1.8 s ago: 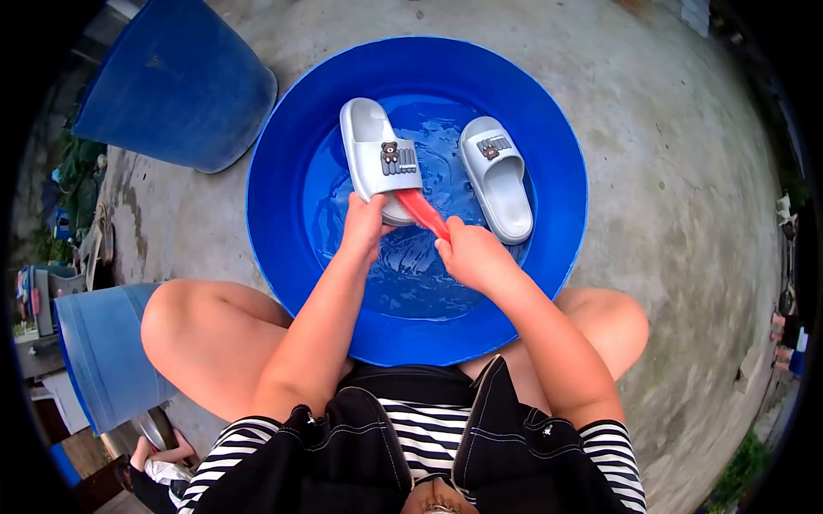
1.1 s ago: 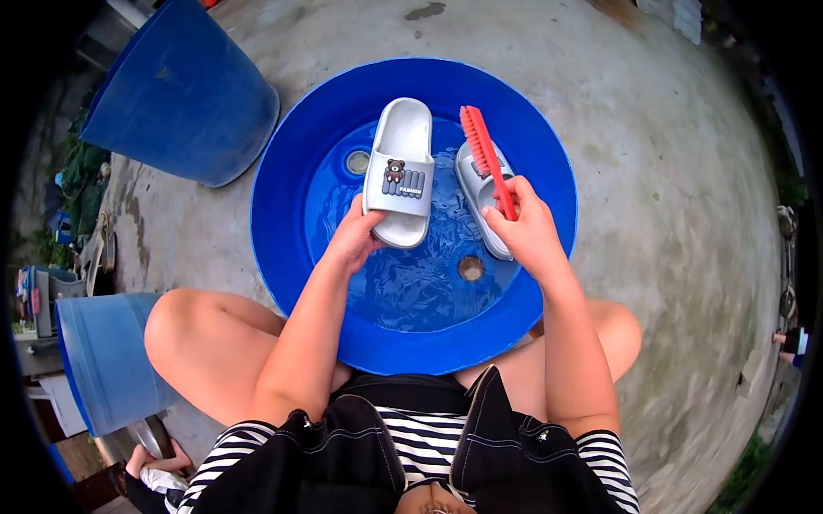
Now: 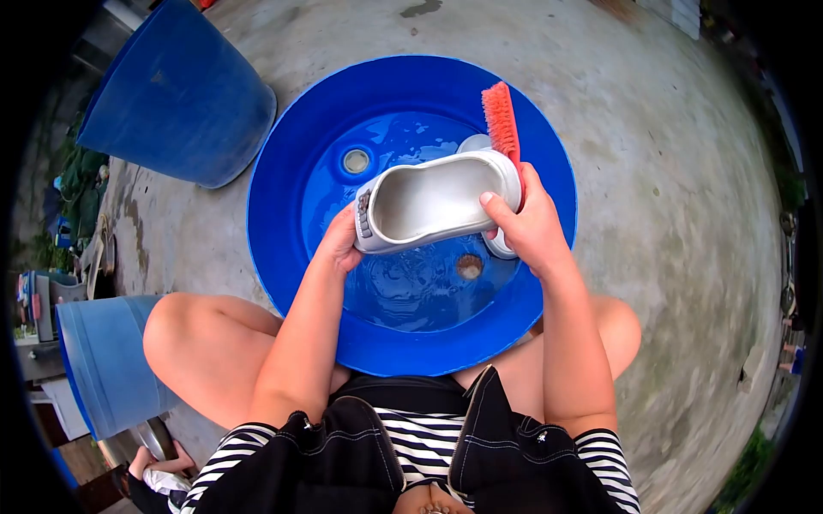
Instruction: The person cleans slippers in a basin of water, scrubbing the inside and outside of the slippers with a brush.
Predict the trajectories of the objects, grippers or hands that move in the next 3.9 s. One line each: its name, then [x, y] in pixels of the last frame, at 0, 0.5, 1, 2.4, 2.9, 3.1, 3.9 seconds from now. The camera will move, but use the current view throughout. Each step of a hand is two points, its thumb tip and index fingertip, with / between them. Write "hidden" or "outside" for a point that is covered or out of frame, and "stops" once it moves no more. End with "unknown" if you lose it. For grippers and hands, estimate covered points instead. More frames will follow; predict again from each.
light gray slipper with bear design: [435, 200] [395, 193] [396, 223] [410, 228] [402, 232] [407, 225] [400, 224]
red scrub brush: [505, 139] [471, 207] [432, 236] [427, 225] [420, 236] stops
left hand: [371, 193]/[384, 191] [399, 195]/[403, 185] [392, 222]/[377, 215] [408, 229]/[385, 225] [400, 234]/[379, 229] [406, 228]/[383, 223] [401, 228]/[393, 217]
right hand: [484, 193]/[493, 174] [448, 210]/[443, 203] [447, 255]/[441, 236] [447, 252]/[443, 238] [441, 251]/[437, 244] [444, 261]/[439, 242] [434, 263]/[433, 256]

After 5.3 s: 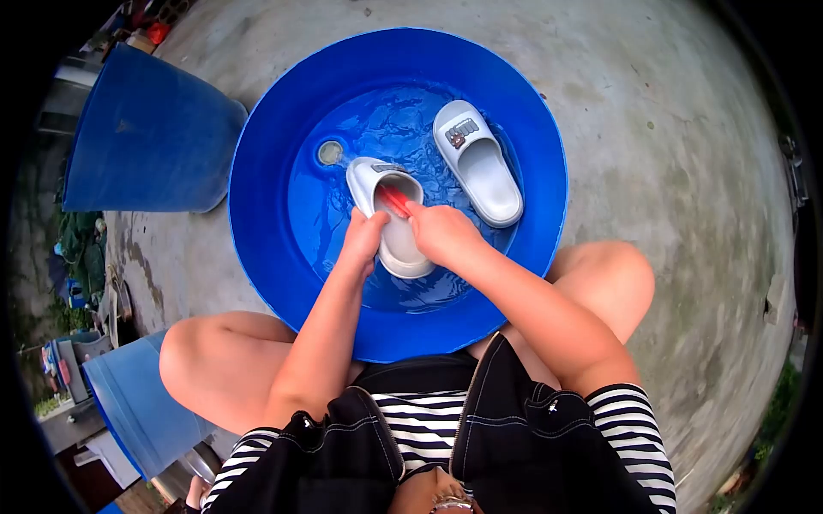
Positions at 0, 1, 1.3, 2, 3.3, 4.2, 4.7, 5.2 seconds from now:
light gray slipper with bear design: [390, 213] [375, 193] [381, 195] [364, 202] [383, 222] [399, 226] [381, 200] [375, 184]
red scrub brush: [400, 204] [396, 198] [397, 195] [411, 214] [420, 184] [398, 192] [418, 168] [418, 168]
left hand: [387, 214]/[383, 202] [377, 193]/[368, 180] [381, 198]/[369, 185] [360, 208]/[336, 201] [378, 209]/[379, 201] [368, 192]/[383, 182] [338, 185]/[356, 170] [361, 169]/[367, 164]
right hand: [414, 220]/[413, 206] [413, 215]/[411, 211] [415, 212]/[412, 202] [431, 221]/[430, 214] [432, 203]/[426, 183] [417, 223]/[411, 196] [433, 200]/[429, 168] [443, 200]/[432, 169]

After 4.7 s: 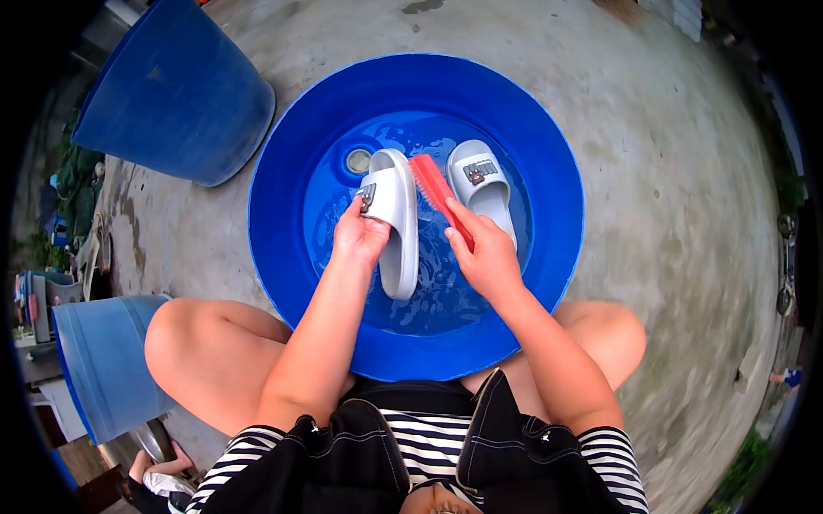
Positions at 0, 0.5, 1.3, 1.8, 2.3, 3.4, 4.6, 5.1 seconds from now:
light gray slipper with bear design: [392, 220] [393, 203] [367, 238] [372, 241] stops
red scrub brush: [441, 199] [440, 198] [434, 236] [435, 238] [430, 246] [430, 259] [417, 269] [415, 265]
left hand: [355, 195]/[374, 185] [384, 187]/[388, 182] [398, 243]/[363, 234] [398, 239]/[383, 231] [401, 242]/[378, 231] [399, 253]/[375, 240] [399, 250]/[372, 241] [401, 251]/[370, 234]
right hand: [449, 233]/[451, 201] [458, 234]/[453, 202] [464, 257]/[441, 240] [449, 248]/[427, 240] [455, 257]/[429, 246] [446, 276]/[427, 267] [431, 281]/[411, 278] [432, 276]/[409, 272]

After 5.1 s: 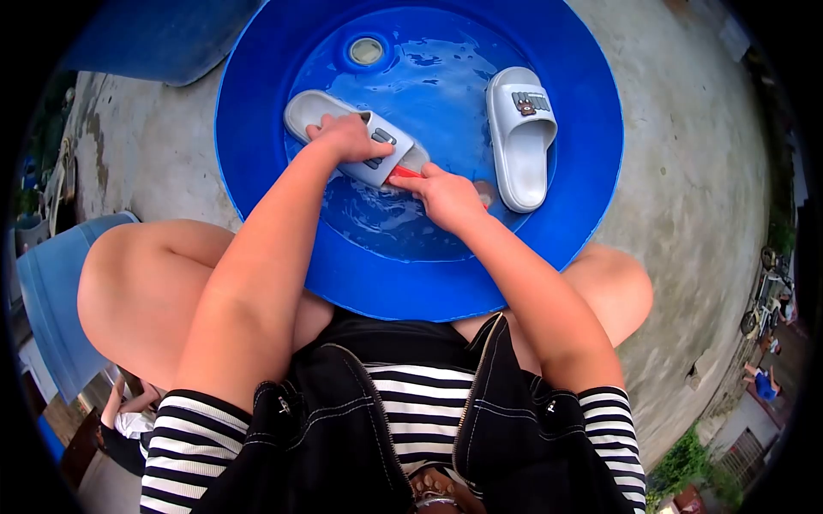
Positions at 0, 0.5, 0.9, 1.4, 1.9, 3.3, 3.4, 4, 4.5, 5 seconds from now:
red scrub brush: [408, 175] [407, 170] [421, 175] [437, 169] [439, 163] [425, 173] [425, 172] [410, 177] [430, 165] [433, 172]
right hand: [427, 192]/[399, 183] [421, 187]/[389, 180] [446, 185]/[419, 181] [457, 179]/[462, 162] [463, 170]/[470, 166] [446, 183]/[448, 175] [445, 183]/[449, 175] [420, 189]/[427, 184] [446, 179]/[456, 176] [453, 183]/[454, 176]

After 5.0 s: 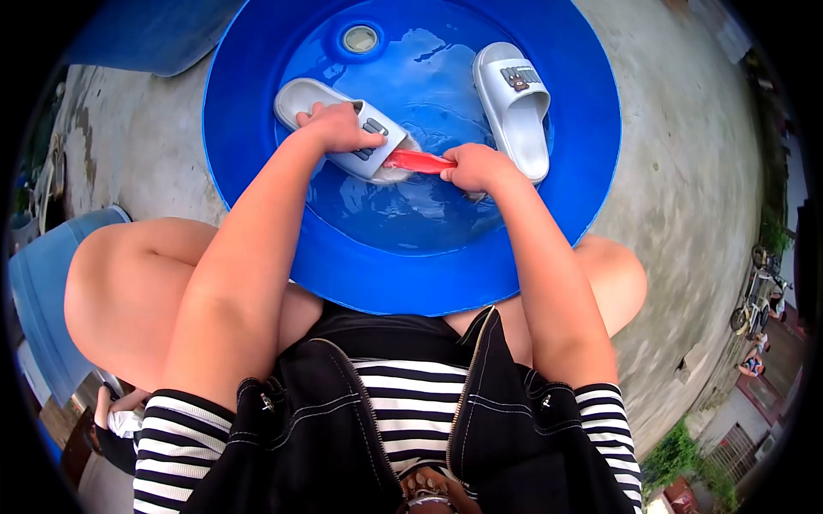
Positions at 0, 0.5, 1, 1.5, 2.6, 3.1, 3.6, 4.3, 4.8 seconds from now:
light gray slipper with bear design: [348, 131] [348, 130] [348, 131] [349, 130] [348, 130] [348, 129] [357, 128] [399, 79] [392, 82]
red scrub brush: [423, 163] [423, 167] [427, 165] [412, 156] [408, 154] [405, 157] [469, 112] [456, 116] [424, 116]
left hand: [381, 146]/[350, 121] [384, 144]/[347, 121] [382, 146]/[347, 116] [380, 146]/[348, 117] [383, 147]/[348, 112] [384, 144]/[346, 121] [383, 118]/[360, 108] [406, 128]/[407, 125] [380, 127]/[354, 67]
right hand: [444, 175]/[444, 167] [441, 180]/[448, 174] [446, 175]/[454, 173] [421, 167]/[433, 163] [412, 164]/[427, 162] [404, 168]/[422, 165] [482, 136]/[503, 145] [475, 141]/[469, 117] [449, 137]/[438, 124]

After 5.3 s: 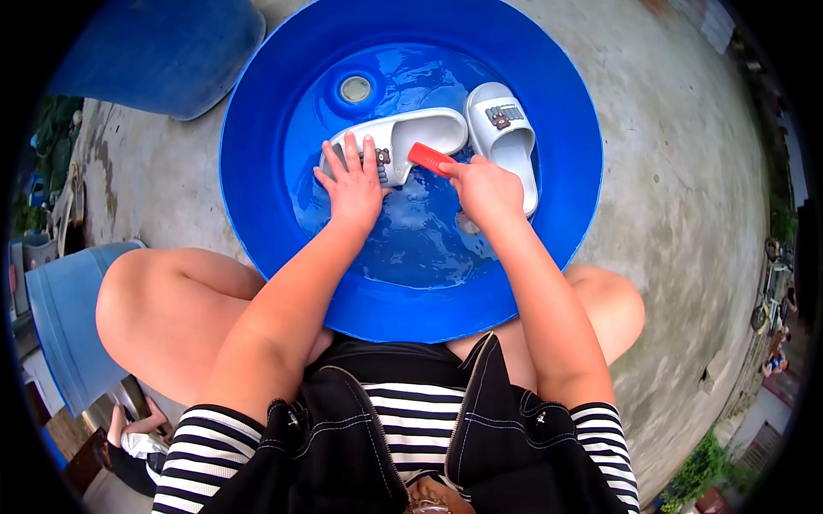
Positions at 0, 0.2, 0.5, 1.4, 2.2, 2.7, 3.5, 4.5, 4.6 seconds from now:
red scrub brush: [436, 162] [419, 185] [422, 188] [442, 142] [435, 144] [419, 164] [441, 144] [411, 162] [424, 150]
right hand: [457, 183]/[448, 173] [444, 198]/[433, 189] [444, 205]/[434, 196] [449, 169]/[444, 151] [444, 175]/[437, 156] [437, 187]/[431, 167] [450, 166]/[447, 152] [424, 190]/[413, 172] [438, 175]/[430, 157]

